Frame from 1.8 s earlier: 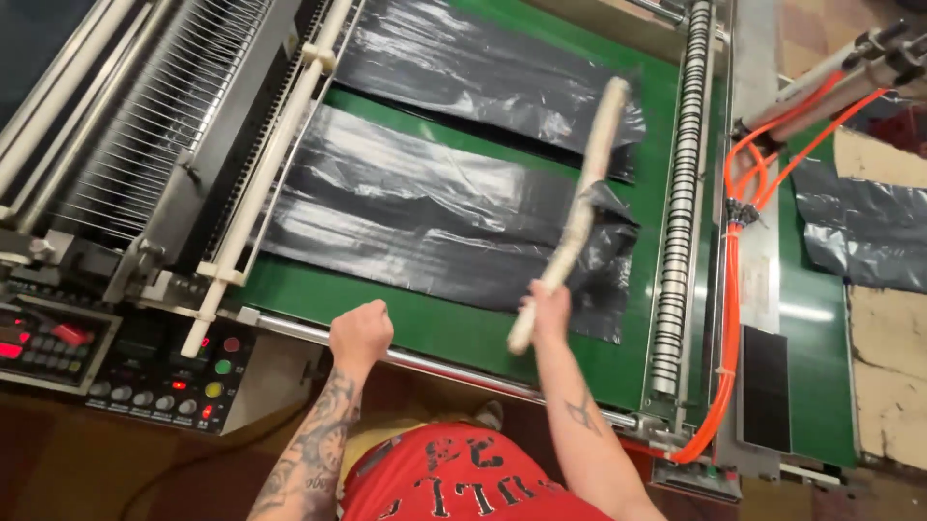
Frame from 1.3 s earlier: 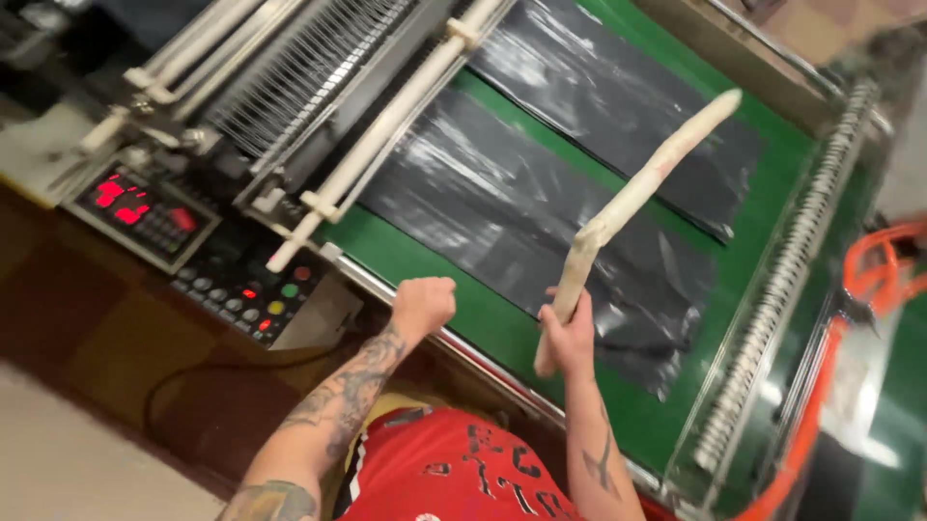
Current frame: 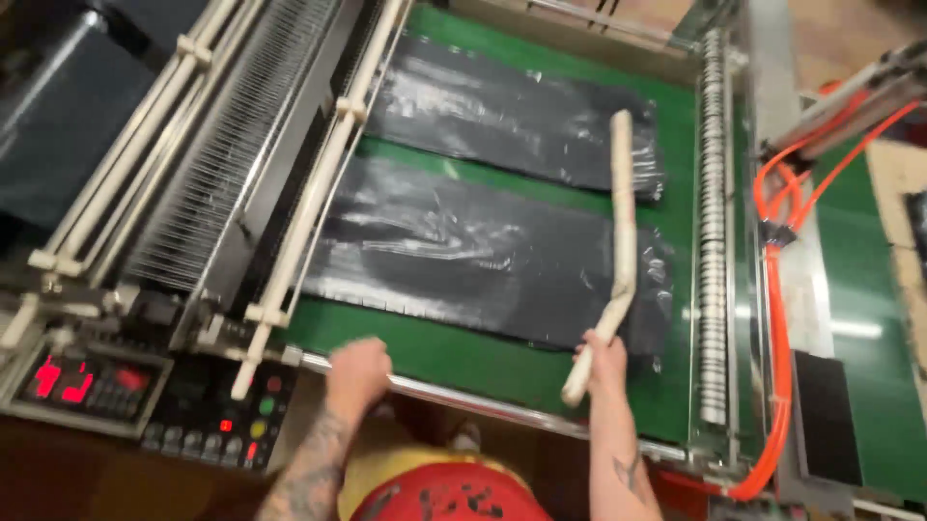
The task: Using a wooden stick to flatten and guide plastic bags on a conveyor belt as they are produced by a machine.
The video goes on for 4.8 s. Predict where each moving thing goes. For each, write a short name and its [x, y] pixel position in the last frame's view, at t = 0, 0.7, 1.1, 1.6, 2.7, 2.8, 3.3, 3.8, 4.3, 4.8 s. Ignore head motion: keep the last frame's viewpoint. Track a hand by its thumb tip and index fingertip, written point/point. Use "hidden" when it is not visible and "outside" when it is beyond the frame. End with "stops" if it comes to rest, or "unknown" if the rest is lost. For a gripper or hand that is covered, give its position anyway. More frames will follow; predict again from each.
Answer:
bent pale wooden stick: [624, 260] [463, 222] [426, 221] [615, 261] [407, 186] [417, 183] [627, 246] [565, 213] [423, 214] [530, 226]
left hand: [386, 348]/[381, 355] [368, 330]/[356, 332] [382, 327]/[366, 337] [376, 320]/[357, 338] stops
right hand: [582, 319]/[594, 320] [473, 333]/[482, 296] [448, 334]/[452, 298] [581, 340]/[597, 333] [426, 312]/[432, 271] [430, 306]/[438, 267] [588, 326]/[615, 313] [541, 340]/[559, 297] [458, 343]/[461, 291] [512, 317]/[533, 294]

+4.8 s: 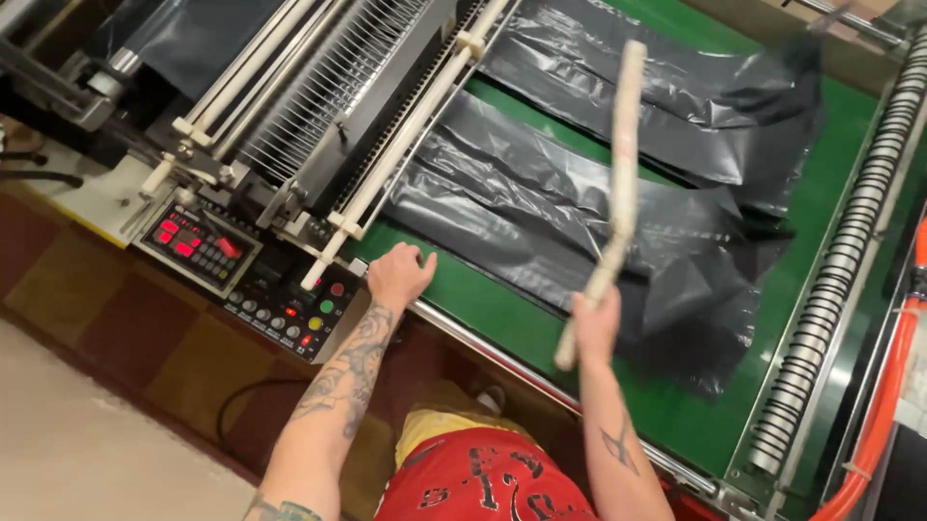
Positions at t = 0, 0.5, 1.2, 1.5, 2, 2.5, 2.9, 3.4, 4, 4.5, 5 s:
bent pale wooden stick: [623, 210] [705, 238] [505, 145] [552, 150] [717, 248] [599, 170] [510, 109] [677, 223] [655, 233] [501, 214] [507, 233]
left hand: [439, 258]/[420, 267] [440, 259]/[423, 267] [437, 259]/[419, 269] [438, 260]/[421, 270] [437, 260]/[419, 266] [433, 267]/[413, 262] [432, 263]/[418, 260] [437, 258]/[425, 256] [499, 256]/[491, 248] [457, 302]/[456, 266] [458, 318]/[448, 298]
right hand: [575, 296]/[604, 281] [644, 306]/[650, 301] [495, 272]/[506, 241] [517, 263]/[534, 244] [675, 324]/[663, 324] [546, 274]/[566, 241] [492, 232]/[505, 203] [616, 294]/[637, 284] [574, 344]/[606, 311] [562, 403]/[591, 425] [554, 402]/[583, 419]

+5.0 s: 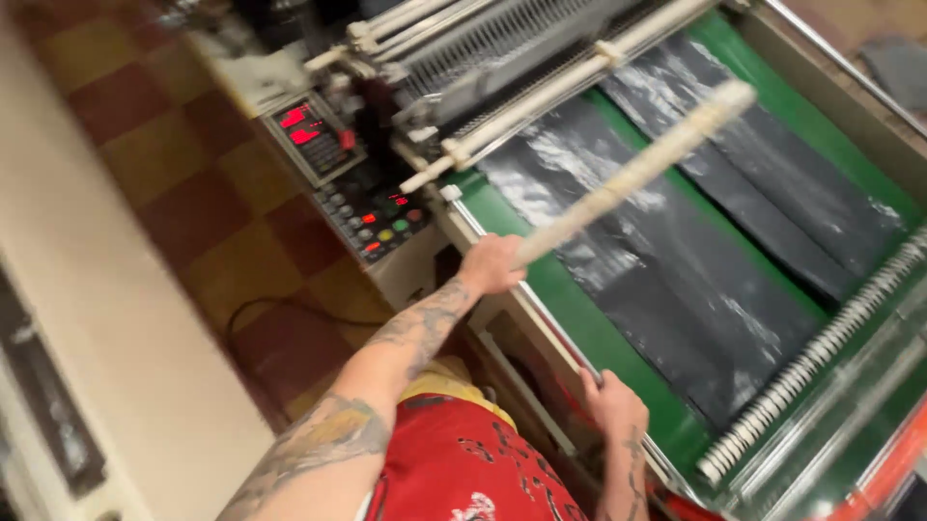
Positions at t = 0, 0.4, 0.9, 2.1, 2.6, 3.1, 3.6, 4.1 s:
bent pale wooden stick: [594, 205] [586, 211] [591, 211] [613, 152] [720, 288] [610, 239] [593, 195] [553, 131]
left hand: [522, 266]/[517, 247] [524, 268]/[521, 259] [525, 268]/[520, 256] [615, 170]/[611, 154] [734, 281]/[725, 284] [551, 264]/[560, 240] [553, 257]/[543, 227] [542, 168]/[538, 130]
right hand: [582, 371]/[601, 397] [585, 367]/[604, 398] [586, 367]/[606, 396] [604, 394]/[617, 406] [590, 387]/[608, 390] [592, 373]/[618, 375] [622, 349]/[653, 345] [619, 354]/[651, 344]

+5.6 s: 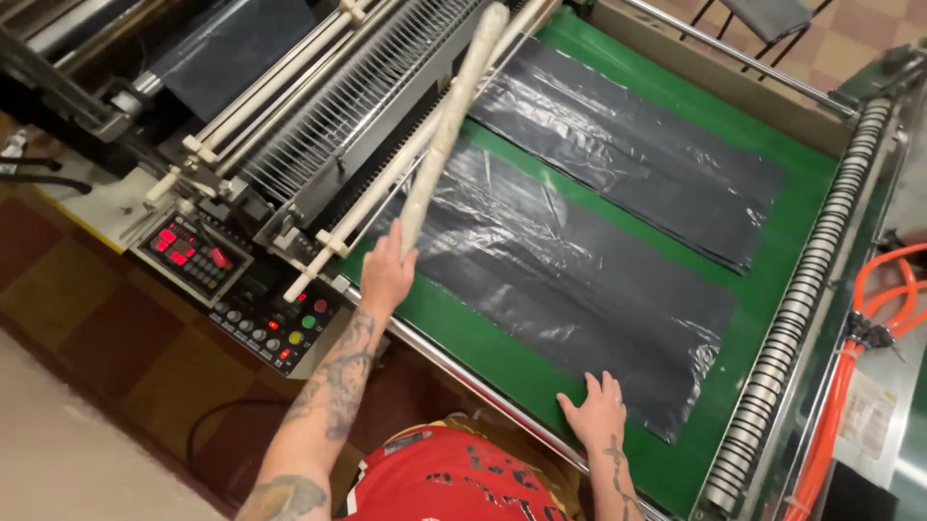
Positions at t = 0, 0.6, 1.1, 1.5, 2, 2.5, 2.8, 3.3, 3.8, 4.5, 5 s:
bent pale wooden stick: [426, 185] [565, 250] [599, 293] [458, 234] [450, 178] [639, 288] [564, 268] [423, 202] [503, 197] [525, 290] [420, 214]
left hand: [415, 252]/[397, 224] [572, 258]/[559, 234] [556, 327]/[560, 295] [440, 304]/[428, 270] [456, 209]/[441, 178] [653, 282]/[640, 256] [518, 315]/[524, 280] [415, 279]/[400, 248] [501, 231]/[492, 200] [477, 341]/[481, 304] [415, 274]/[398, 245]
right hand: [561, 395]/[591, 375] [566, 400]/[583, 390] [572, 393]/[584, 391] [564, 394]/[590, 378] [564, 396]/[588, 382] [571, 408]/[590, 395] [569, 387]/[583, 384] [560, 394]/[590, 380] [568, 400]/[589, 391] [565, 389]/[582, 385] [558, 410]/[585, 395]

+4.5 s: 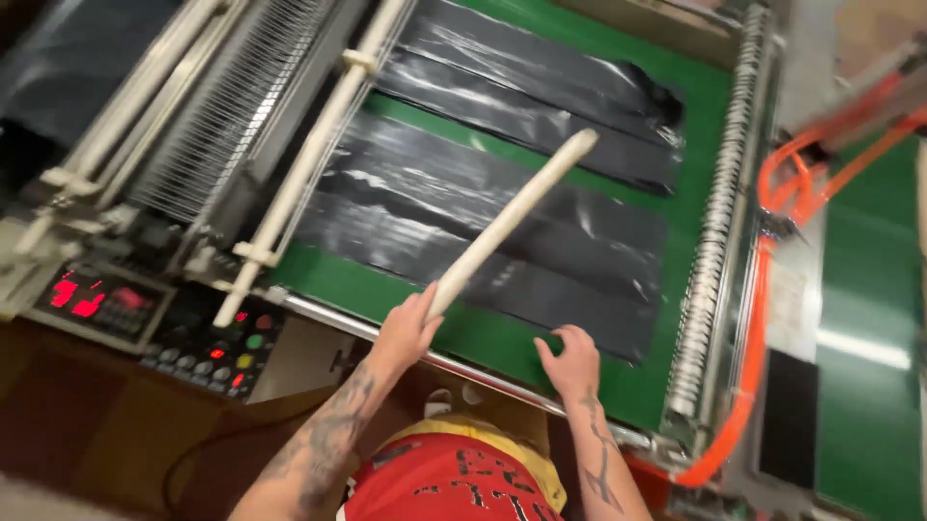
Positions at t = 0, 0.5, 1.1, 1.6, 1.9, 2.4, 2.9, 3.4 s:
bent pale wooden stick: [478, 255] [354, 199] [509, 219] [538, 263] [398, 248] [338, 191] [555, 237] [444, 233]
left hand: [441, 315]/[437, 278] [363, 262]/[338, 236] [516, 226]/[502, 208] [511, 299]/[513, 262] [389, 307]/[377, 275] [346, 238]/[330, 214] [563, 243]/[549, 219] [424, 287]/[418, 255]
right hand: [535, 341]/[550, 334] [532, 362]/[554, 342] [542, 384]/[550, 396] [531, 382]/[545, 390] [534, 372]/[542, 377] [536, 369]/[550, 367] [533, 375]/[549, 376] [538, 374]/[545, 379]

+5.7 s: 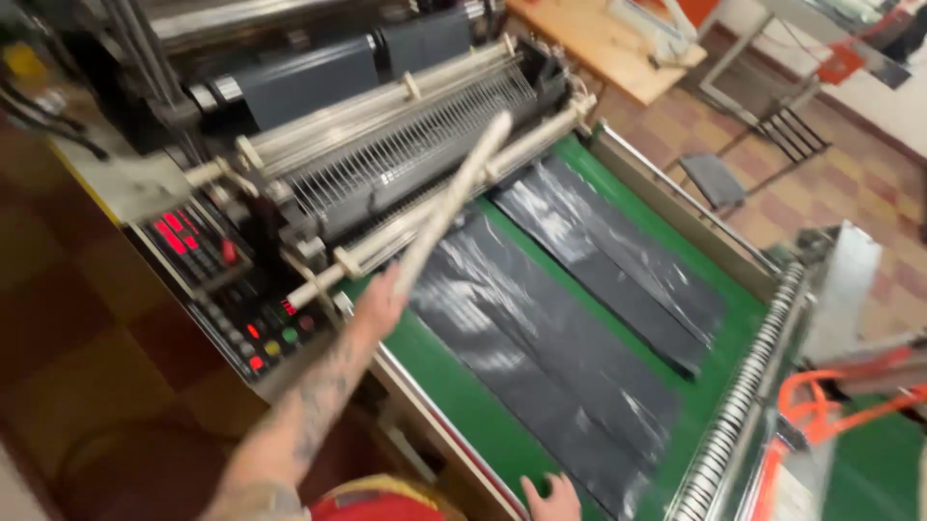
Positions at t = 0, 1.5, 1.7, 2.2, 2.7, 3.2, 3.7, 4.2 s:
bent pale wooden stick: [423, 246] [430, 287] [440, 256] [619, 382] [489, 340] [437, 288] [445, 287] [451, 281]
left hand: [416, 301]/[404, 269] [429, 332]/[416, 301] [443, 299]/[431, 265] [624, 385]/[617, 361] [452, 373]/[463, 346] [407, 347]/[399, 313] stops

